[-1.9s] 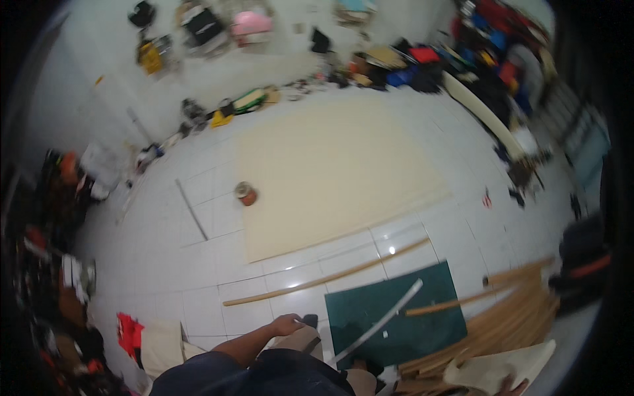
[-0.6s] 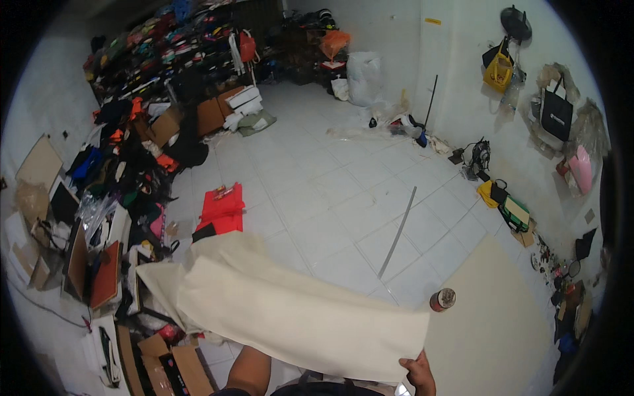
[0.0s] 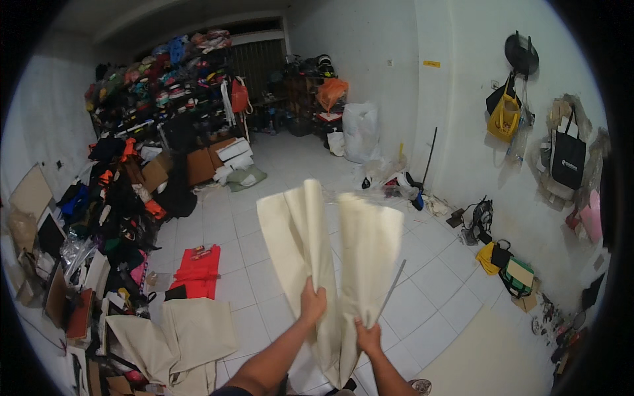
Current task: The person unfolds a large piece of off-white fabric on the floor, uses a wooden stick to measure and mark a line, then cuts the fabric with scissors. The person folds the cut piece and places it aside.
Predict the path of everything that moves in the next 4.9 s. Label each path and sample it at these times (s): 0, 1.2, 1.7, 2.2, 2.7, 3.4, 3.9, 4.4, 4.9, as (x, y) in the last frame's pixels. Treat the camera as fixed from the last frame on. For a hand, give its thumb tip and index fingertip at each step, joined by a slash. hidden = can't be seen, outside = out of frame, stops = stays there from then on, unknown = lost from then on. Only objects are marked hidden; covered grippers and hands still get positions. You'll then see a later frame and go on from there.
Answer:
off-white fabric piece: (335, 262) (470, 332) (454, 395) (450, 395) (441, 391) (457, 376) outside outside outside
left hand: (321, 287)/(315, 277) (513, 221)/(506, 214) (505, 317)/(504, 315) (497, 367)/(499, 358) (493, 351)/(495, 347) (515, 324)/(514, 322) (512, 382)/(515, 385) outside outside
right hand: (356, 320)/(365, 315) outside outside outside (462, 388)/(449, 390) (428, 366)/(420, 363) outside outside outside

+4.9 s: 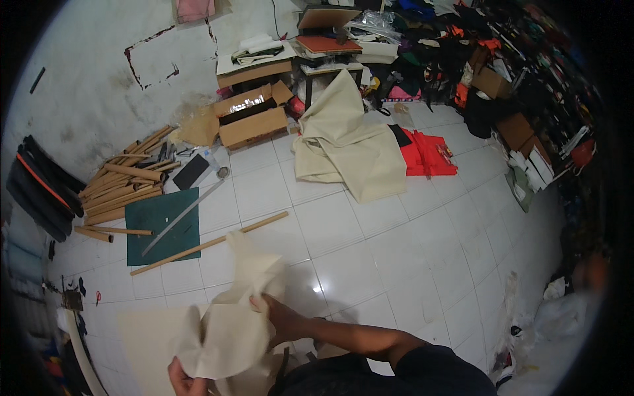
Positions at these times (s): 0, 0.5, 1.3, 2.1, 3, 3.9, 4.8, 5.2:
off-white fabric piece: (233, 327) (141, 166) (375, 111) (387, 75) (418, 152) stops
large off-white fabric sheet: (315, 163) (315, 163) (315, 163) (315, 163) (309, 167) (323, 115) (240, 225) (289, 259)
left hand: (208, 368)/(195, 346) (289, 309)/(302, 277) (276, 161)/(271, 156) (298, 226)/(292, 235) (298, 171)/(286, 174) (287, 112)/(284, 128) (311, 251)/(307, 248) (298, 355)/(292, 354)
right hand: (266, 343)/(255, 302) (278, 270)/(283, 234) (433, 79)/(444, 78) (410, 90)/(416, 92) (376, 229)/(380, 234) (356, 155)/(350, 160) (318, 209)/(306, 227) (323, 153)/(309, 172)

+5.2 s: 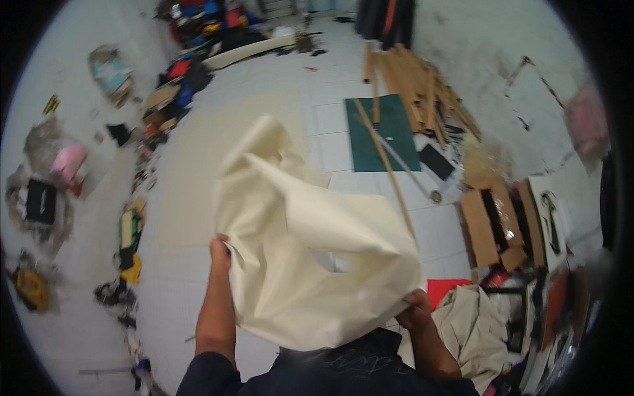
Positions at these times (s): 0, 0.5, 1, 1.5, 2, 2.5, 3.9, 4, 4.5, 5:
large off-white fabric sheet: (307, 247) (195, 288) (138, 354) (81, 310) (70, 249) (71, 222) (68, 139) (74, 128) (107, 71) (184, 125)
left hand: (226, 237)/(230, 232) (105, 332)/(99, 321) (108, 363)/(107, 356) (59, 317)/(59, 309) (50, 236)/(54, 234) (62, 195)/(66, 195) (60, 130)/(62, 124) (64, 117)/(66, 111) (93, 104)/(95, 101) (153, 165)/(160, 177)
right hand: (407, 299)/(390, 281) (345, 303)/(336, 291) (268, 268)/(269, 267) (214, 212)/(218, 213) (159, 205)/(164, 208) (141, 203)/(146, 205) (145, 84)/(151, 77) (146, 67)/(154, 60) (137, 56)/(133, 46) (168, 157)/(167, 153)

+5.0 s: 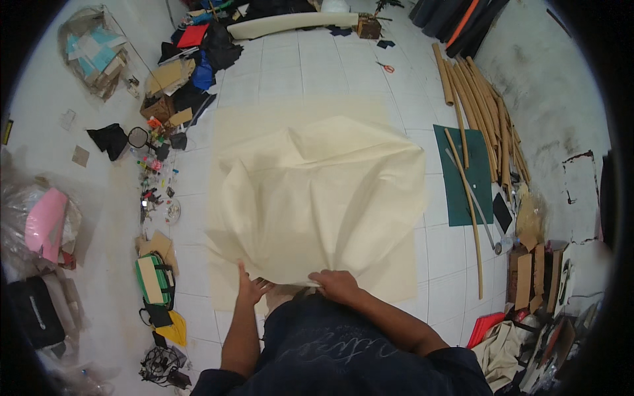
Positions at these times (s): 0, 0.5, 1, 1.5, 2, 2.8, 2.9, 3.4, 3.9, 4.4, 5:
large off-white fabric sheet: (312, 203) (315, 217) (299, 211) (333, 193) (293, 181) (406, 185) (432, 198) (388, 242) (326, 243) (250, 252) (226, 267)
left hand: (242, 263)/(250, 269) (251, 280)/(247, 280) (241, 277)/(233, 271) (322, 241)/(290, 205) (44, 136)/(43, 111) (123, 90)/(119, 66) (246, 64)/(248, 38) (380, 227)/(390, 212) (249, 322)/(299, 305) (204, 303)/(199, 269) (264, 310)/(255, 296)
right hand: (319, 289)/(312, 278) (334, 302)/(341, 291) (345, 296)/(347, 289) (314, 205)/(313, 203) (438, 224)/(470, 201) (449, 180)/(460, 165) (385, 191)/(392, 167) (284, 303)/(273, 278) (340, 215)/(347, 182) (298, 247)/(302, 234) (326, 281)/(319, 262)

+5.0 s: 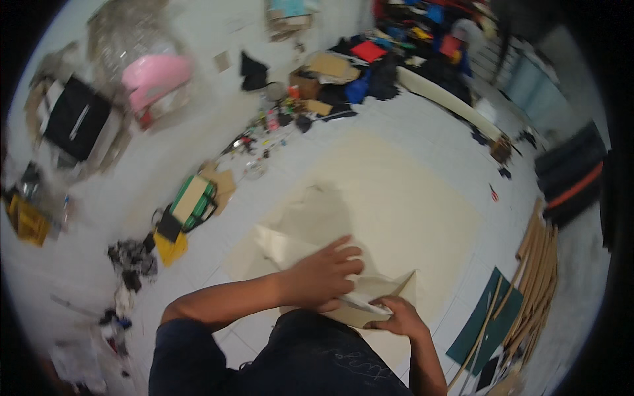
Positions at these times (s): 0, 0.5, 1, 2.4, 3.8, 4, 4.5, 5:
large off-white fabric sheet: (322, 252) (341, 249) (329, 262) (520, 387) (329, 280) (347, 289) (354, 292) (350, 277)
left hand: (334, 304)/(341, 290) (198, 199)/(197, 179) (159, 237)/(158, 234) (100, 66)/(100, 48) (240, 267)/(238, 267) (264, 289)/(265, 291) (275, 289)/(268, 283) (275, 290)/(272, 290)
right hand: (372, 321)/(378, 304) (394, 318)/(399, 311) (364, 357)/(368, 348) unknown

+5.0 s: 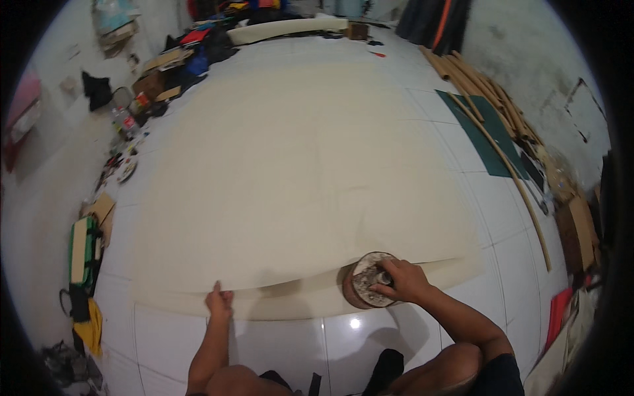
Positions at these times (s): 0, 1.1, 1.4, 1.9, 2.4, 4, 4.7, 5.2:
large off-white fabric sheet: (297, 178) (334, 196) (348, 191) (361, 189) (364, 196) (277, 198) (249, 213) (255, 212)
round rusty metal weight: (372, 281) (357, 360) stops
left hand: (217, 283)/(216, 288) (199, 286)/(202, 295) (194, 288)/(196, 296) (197, 299)/(202, 305) (199, 303)/(198, 306) (185, 320)/(177, 307) (188, 301)/(193, 304) (185, 304)/(186, 308)
right hand: (380, 281)/(388, 264) (416, 279)/(420, 283) (455, 260)/(454, 271) (480, 260)/(485, 265) (479, 266)/(483, 269) (391, 297)/(396, 280) (409, 291)/(412, 274) (404, 291)/(406, 275)

